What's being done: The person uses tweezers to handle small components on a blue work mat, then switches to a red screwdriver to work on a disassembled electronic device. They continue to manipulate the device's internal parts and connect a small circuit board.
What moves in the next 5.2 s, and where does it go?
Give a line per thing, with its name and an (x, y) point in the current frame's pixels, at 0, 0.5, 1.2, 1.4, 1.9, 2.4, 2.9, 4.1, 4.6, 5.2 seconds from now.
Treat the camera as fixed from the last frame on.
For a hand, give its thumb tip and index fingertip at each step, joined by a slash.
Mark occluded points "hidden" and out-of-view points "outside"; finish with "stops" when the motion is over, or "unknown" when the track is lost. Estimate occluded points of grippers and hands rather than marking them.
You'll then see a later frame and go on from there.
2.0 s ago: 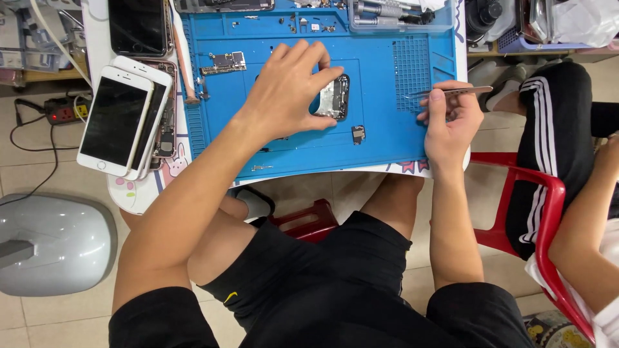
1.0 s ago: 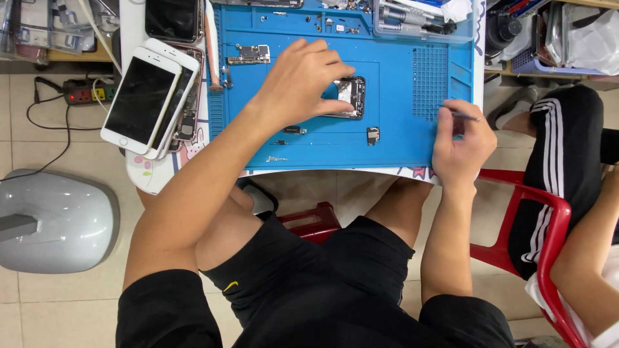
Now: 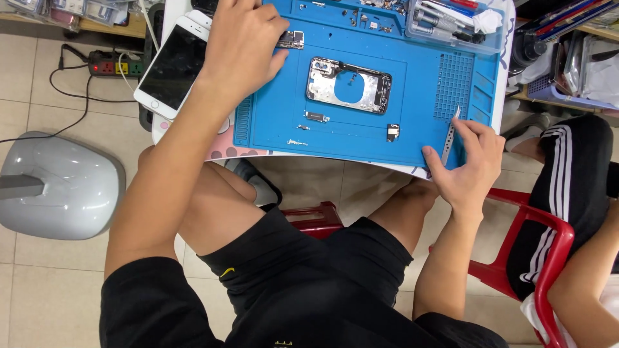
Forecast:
metal tweezers: (450, 137) (454, 131) (455, 125) (455, 123) stops
small phone circuit board: (289, 40) (295, 39) (321, 49) (344, 51) (370, 50) (362, 54) (362, 54) (361, 56) (361, 63) (364, 67)
left hand: (293, 49)/(282, 27) (292, 38)/(290, 33) (315, 52)/(319, 35) (342, 57)/(344, 36) (355, 41)/(361, 18) (351, 42)/(357, 42) (352, 41)/(359, 43) (348, 54)/(360, 31) (348, 59)/(366, 36) (348, 62)/(368, 42)
right hand: (426, 144)/(453, 119) (440, 140)/(451, 126) (404, 93)/(401, 82) (390, 42)/(376, 37) (383, 52)/(381, 55) (377, 56)/(376, 58) (377, 55)/(376, 57) (373, 57)/(371, 58) (356, 61)/(361, 56) (359, 63)/(361, 58)

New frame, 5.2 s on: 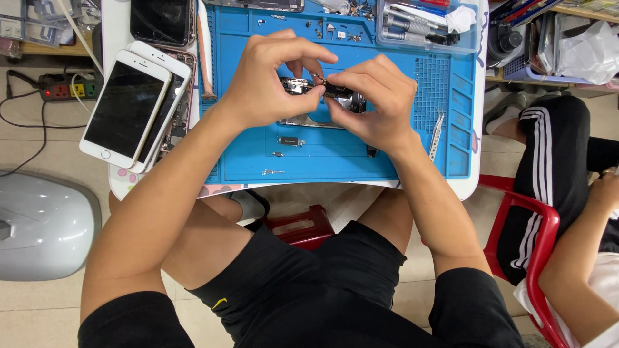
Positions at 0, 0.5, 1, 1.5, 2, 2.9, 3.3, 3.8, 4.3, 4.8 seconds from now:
small phone circuit board: (335, 90) (336, 90) (335, 88) (324, 94) (295, 103) (292, 101) (296, 98) (307, 91) (313, 90) (317, 91)
left hand: (317, 85)/(335, 64) (316, 85)/(334, 61) (317, 84)/(332, 59) (311, 103)/(313, 70) (281, 104)/(277, 71) (280, 94)/(283, 90) (286, 91)/(286, 88) (296, 86)/(300, 75) (303, 86)/(306, 79) (305, 84)/(308, 78)
right hand: (329, 85)/(330, 81) (328, 91)/(330, 81) (324, 92)/(327, 80) (317, 100)/(317, 83) (290, 108)/(290, 93) (301, 106)/(300, 76) (313, 95)/(312, 82) (324, 92)/(315, 87) (328, 96)/(327, 91) (333, 81)/(332, 87)

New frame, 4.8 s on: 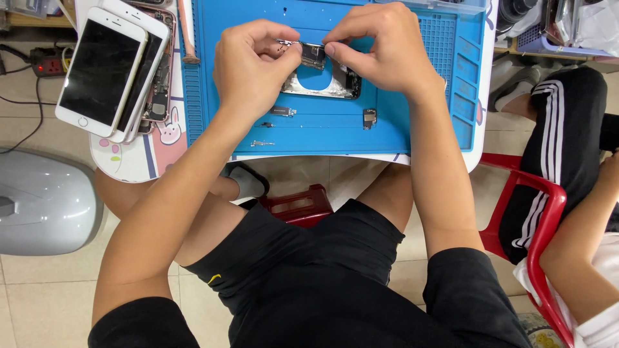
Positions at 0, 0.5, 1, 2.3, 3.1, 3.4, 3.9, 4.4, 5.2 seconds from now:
small phone circuit board: (309, 54) (311, 56) (311, 56) (303, 60) (300, 56) stops
left hand: (296, 46)/(299, 40) (298, 48)/(278, 42) (306, 60)/(289, 40) (298, 68)/(287, 45) (276, 41)/(281, 46) (279, 41)/(280, 45) (276, 42)/(281, 51) (284, 38)/(285, 43) (291, 40)/(291, 42)
right hand: (327, 43)/(326, 50) (325, 46)/(328, 51) (322, 69)/(326, 51) (319, 72)/(318, 53) (315, 66)/(318, 50) (314, 66)/(316, 51) (313, 69)/(313, 51) (312, 64)/(311, 50) (304, 63)/(308, 47)

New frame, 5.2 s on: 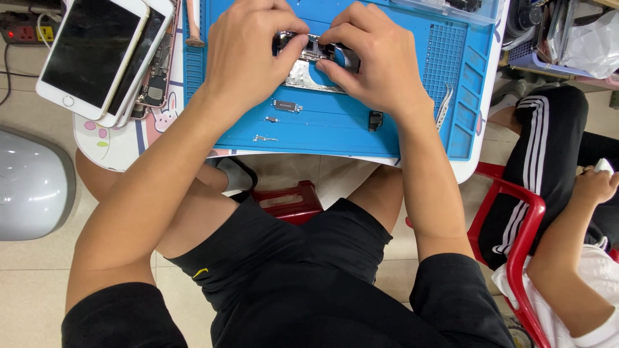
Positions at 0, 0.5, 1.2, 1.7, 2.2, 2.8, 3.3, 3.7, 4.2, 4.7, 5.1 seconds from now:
left hand: (305, 32)/(304, 34) (314, 58)/(306, 32) (316, 58)/(306, 30) (320, 67)/(327, 35) (325, 58)/(327, 39) (327, 61)/(321, 42) (328, 61)/(322, 40) (327, 62)/(319, 40) (312, 60)/(308, 15) (309, 57)/(298, 38) (307, 55)/(294, 41)
right hand: (316, 58)/(322, 42) (316, 60)/(323, 43) (340, 43)/(336, 40) (347, 56)/(334, 47) (345, 45)/(341, 43) (350, 44)/(347, 46) (349, 46)/(346, 45) (341, 53)/(342, 45) (326, 56)/(332, 42) (329, 53)/(321, 41) (321, 55)/(323, 44)

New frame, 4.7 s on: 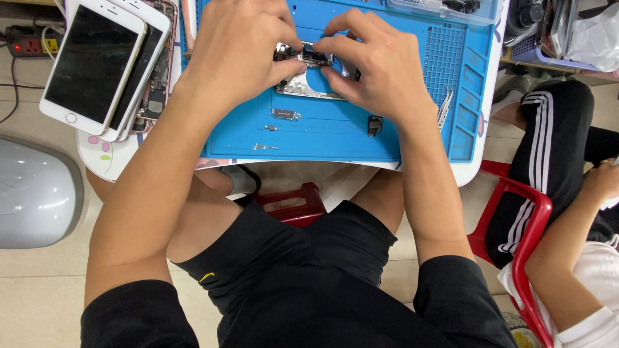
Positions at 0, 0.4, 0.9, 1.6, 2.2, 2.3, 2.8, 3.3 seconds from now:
left hand: (306, 64)/(294, 46) (303, 63)/(290, 48) (301, 66)/(296, 40) (290, 32)/(285, 39) (284, 35)/(277, 42) (281, 36)/(276, 40) (270, 24)/(273, 43) (281, 27)/(285, 28)
right hand: (326, 60)/(317, 48) (318, 62)/(319, 52) stops

